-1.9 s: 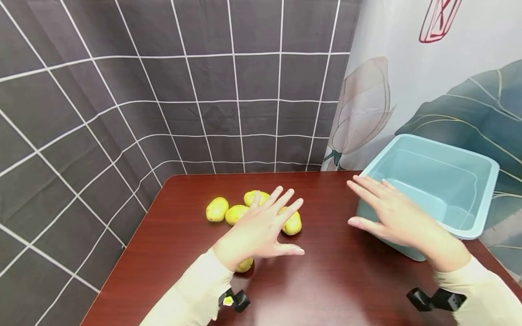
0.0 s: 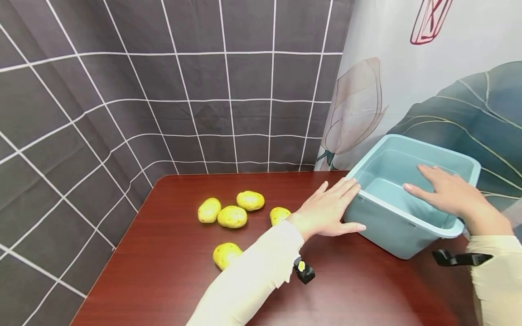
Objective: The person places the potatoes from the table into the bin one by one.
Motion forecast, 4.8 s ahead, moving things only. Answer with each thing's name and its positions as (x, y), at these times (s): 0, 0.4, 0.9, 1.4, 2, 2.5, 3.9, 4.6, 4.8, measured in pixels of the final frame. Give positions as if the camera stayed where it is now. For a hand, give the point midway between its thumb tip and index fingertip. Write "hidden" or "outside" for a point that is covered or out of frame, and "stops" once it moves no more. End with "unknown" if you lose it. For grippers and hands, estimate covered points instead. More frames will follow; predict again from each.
light blue plastic bin: (410, 194) (391, 194) (368, 196) (349, 198) (337, 201) (328, 204) (319, 205) stops
left hand: (368, 206) (349, 208) (330, 220) (315, 232) (301, 238) (295, 249) (275, 188) (282, 188) (284, 189)
right hand: (419, 175) (398, 178) (376, 180) (358, 182) (342, 186) (334, 187) (339, 152) unknown

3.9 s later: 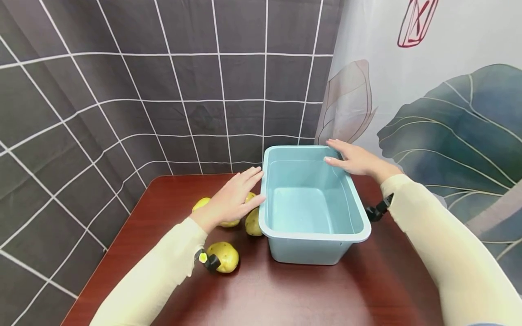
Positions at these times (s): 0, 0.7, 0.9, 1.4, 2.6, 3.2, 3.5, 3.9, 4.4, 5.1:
light blue plastic bin: (311, 203) (312, 203) (314, 205) (320, 218) (326, 231) stops
left hand: (267, 186) (275, 186) (276, 188) (280, 199) unknown

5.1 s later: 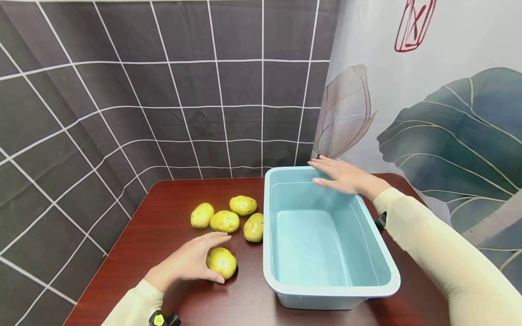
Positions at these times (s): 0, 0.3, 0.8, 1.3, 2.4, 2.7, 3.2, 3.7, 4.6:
yellow potato: (221, 263) (221, 263) (221, 263) (222, 265) (229, 262) (232, 258) (232, 252) (232, 246) (241, 233)
left hand: (231, 260) (230, 262) (232, 265) (229, 267) (239, 266) (243, 262) (244, 254) (246, 247) (254, 233)

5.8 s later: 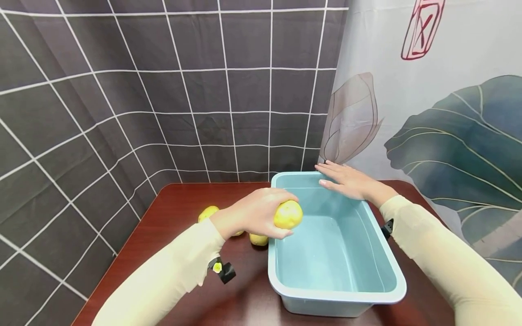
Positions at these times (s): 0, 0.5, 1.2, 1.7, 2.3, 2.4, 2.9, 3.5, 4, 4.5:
yellow potato: (287, 215) (305, 216) (333, 214) (347, 226) (339, 232) (338, 234) (335, 237) (323, 239) (331, 255) (331, 255)
left hand: (297, 220) (314, 222) (343, 221) (357, 233) (347, 241) (347, 244) (342, 244) (333, 240) stops

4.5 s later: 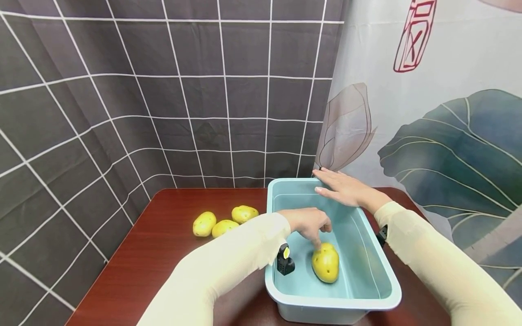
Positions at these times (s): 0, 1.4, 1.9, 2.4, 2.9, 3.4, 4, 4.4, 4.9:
left hand: (330, 243) (340, 238) (327, 233) (304, 210) (272, 201) (254, 211) (253, 220) (255, 225) (261, 230)

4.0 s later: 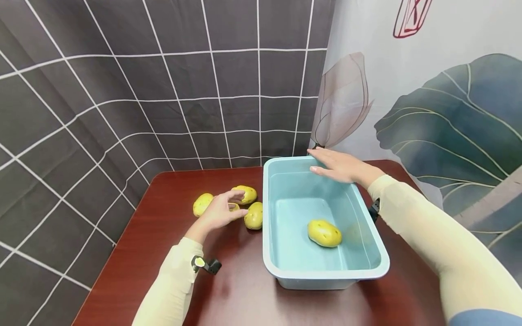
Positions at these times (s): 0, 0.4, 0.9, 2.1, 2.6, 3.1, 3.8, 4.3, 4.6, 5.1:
yellow potato: (254, 216) (254, 216) (254, 216) (256, 217) (251, 228) (243, 237) (244, 236) (243, 234) (238, 231) (235, 222)
left hand: (249, 203) (252, 207) (258, 211) (262, 216) (257, 226) (250, 236) (254, 235) (253, 234) (249, 229) (245, 220)

